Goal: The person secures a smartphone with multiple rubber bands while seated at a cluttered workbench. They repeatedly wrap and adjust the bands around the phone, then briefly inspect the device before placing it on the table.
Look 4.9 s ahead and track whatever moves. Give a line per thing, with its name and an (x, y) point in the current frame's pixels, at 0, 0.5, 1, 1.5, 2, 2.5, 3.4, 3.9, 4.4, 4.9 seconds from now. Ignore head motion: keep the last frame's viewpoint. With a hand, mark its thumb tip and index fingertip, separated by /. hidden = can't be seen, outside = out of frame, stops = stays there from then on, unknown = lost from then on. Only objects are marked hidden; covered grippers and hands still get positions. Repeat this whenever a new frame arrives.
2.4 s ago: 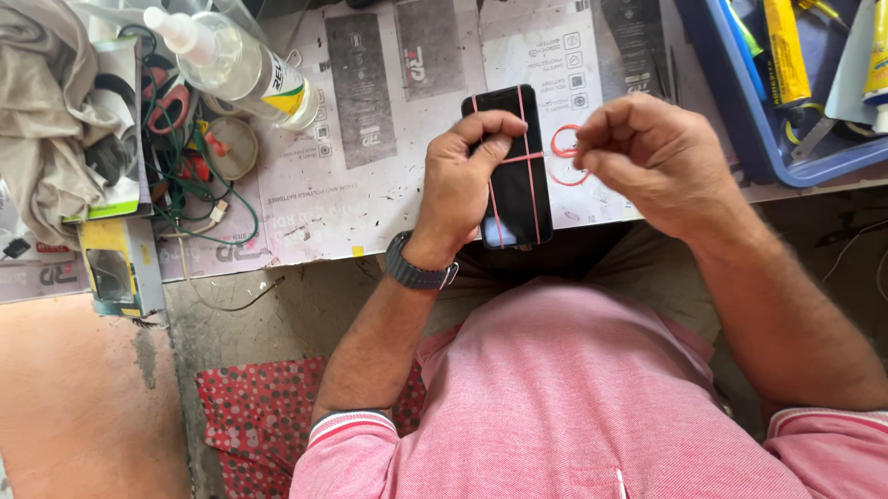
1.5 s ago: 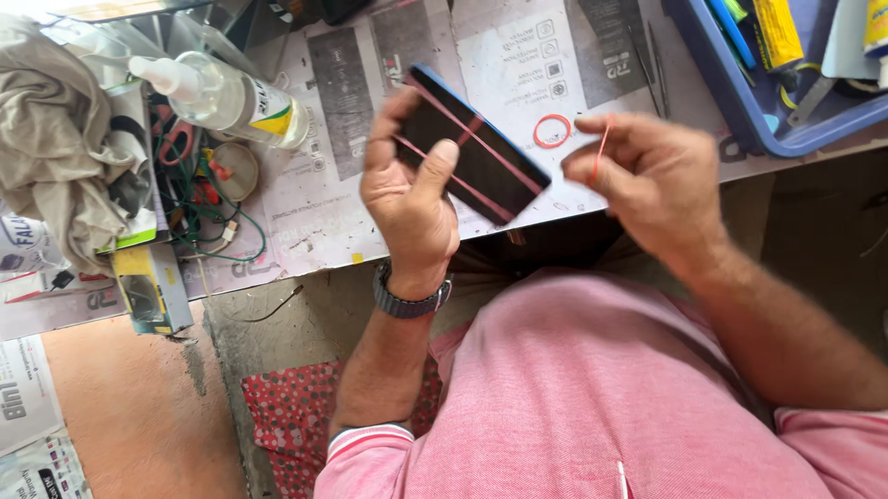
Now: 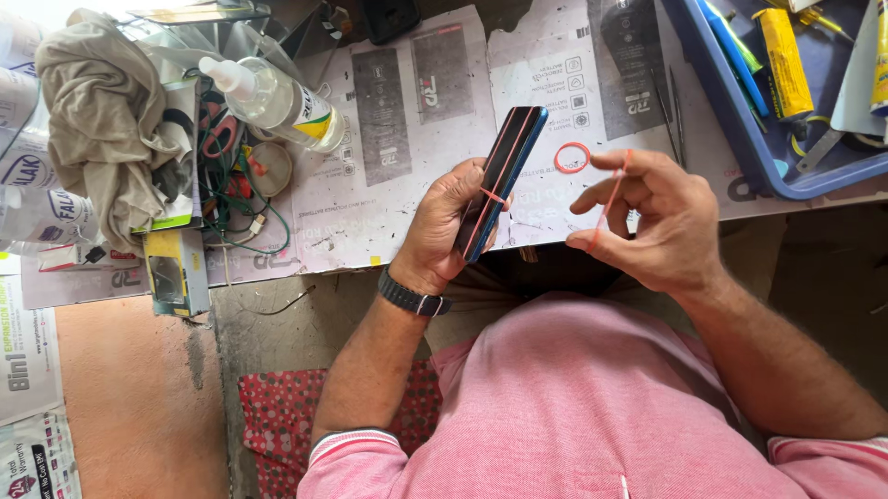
blue smartphone with black screen: (501, 183) (511, 192) (516, 196) (516, 208) (524, 221) (522, 221) (540, 205) (537, 197) (525, 181) (410, 90)
red rubber band: (610, 198) (600, 181) (592, 175) (603, 165) (588, 174) (586, 202) (523, 218) (522, 215) (557, 241) (524, 213)
left hand: (475, 169)/(504, 172) (490, 177)/(516, 183) (499, 182)/(527, 186) (497, 196)/(522, 198) (511, 203)/(538, 231) (513, 232)/(517, 209) (525, 238)/(508, 176) (534, 248)/(505, 158) (507, 227)/(496, 129) (422, 142)/(383, 56)
right hand: (576, 234)/(597, 158) (565, 221)/(591, 140) (559, 214)/(583, 140) (570, 201)/(587, 128) (561, 194)/(569, 159) (554, 246)/(566, 156) (549, 236)/(540, 228) (531, 209)/(532, 217) (579, 303)/(608, 298) (652, 365)/(655, 343)

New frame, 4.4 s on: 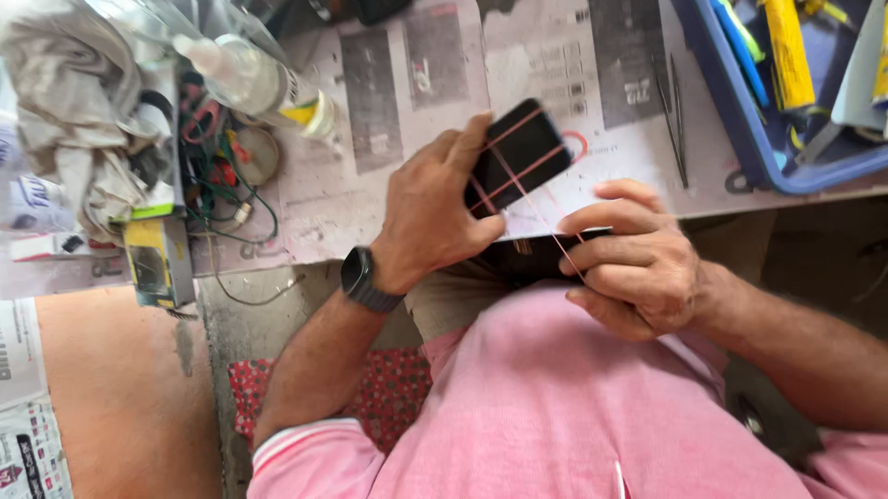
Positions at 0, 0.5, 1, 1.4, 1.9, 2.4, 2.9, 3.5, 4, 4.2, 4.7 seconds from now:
blue smartphone with black screen: (511, 161) (386, 62) (519, 198) (541, 229) (523, 270) (489, 197) (432, 125) (550, 236) (501, 211) (488, 182) (454, 174)
red rubber band: (544, 225) (510, 194) (562, 255) (556, 172) (539, 267) (496, 185) (521, 166) (556, 228) (512, 191) (505, 182) (460, 154)
left hand: (492, 210)/(479, 104) (401, 120)/(354, 24) (496, 187)/(493, 158) (537, 260)/(542, 220) (516, 276)/(553, 203) (477, 195)/(478, 165) (403, 131)/(389, 78) (538, 277)/(527, 201) (501, 198)/(497, 173) (476, 166)/(461, 147) (444, 156)/(464, 134)
right hand: (567, 289)/(597, 283) (641, 349)/(644, 326) (701, 193)/(574, 170) (571, 233)/(538, 147) (562, 267)/(507, 188) (588, 242)/(521, 163) (636, 279)/(632, 248) (569, 249)/(533, 160) (579, 227)/(541, 182) (551, 228)/(543, 208) (672, 167)/(676, 153)

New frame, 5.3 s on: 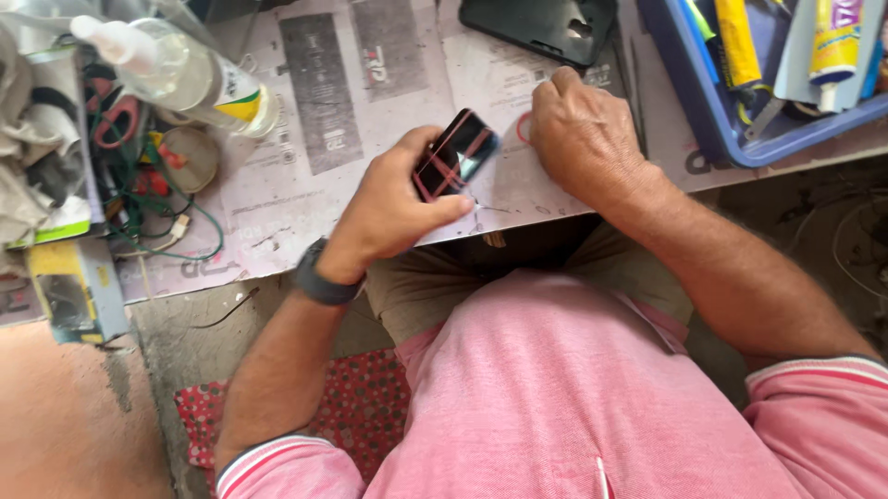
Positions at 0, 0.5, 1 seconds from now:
blue smartphone with black screen: (452, 159) (455, 184) (436, 182)
red rubber band: (447, 169) (459, 189) hidden
red rubber band: (527, 128) (526, 159) (509, 200)
left hand: (464, 202)/(450, 137) (481, 221)/(464, 143) (492, 184)/(489, 174)
right hand: (535, 118)/(546, 105) (537, 152)/(549, 123) (511, 198)/(505, 205)

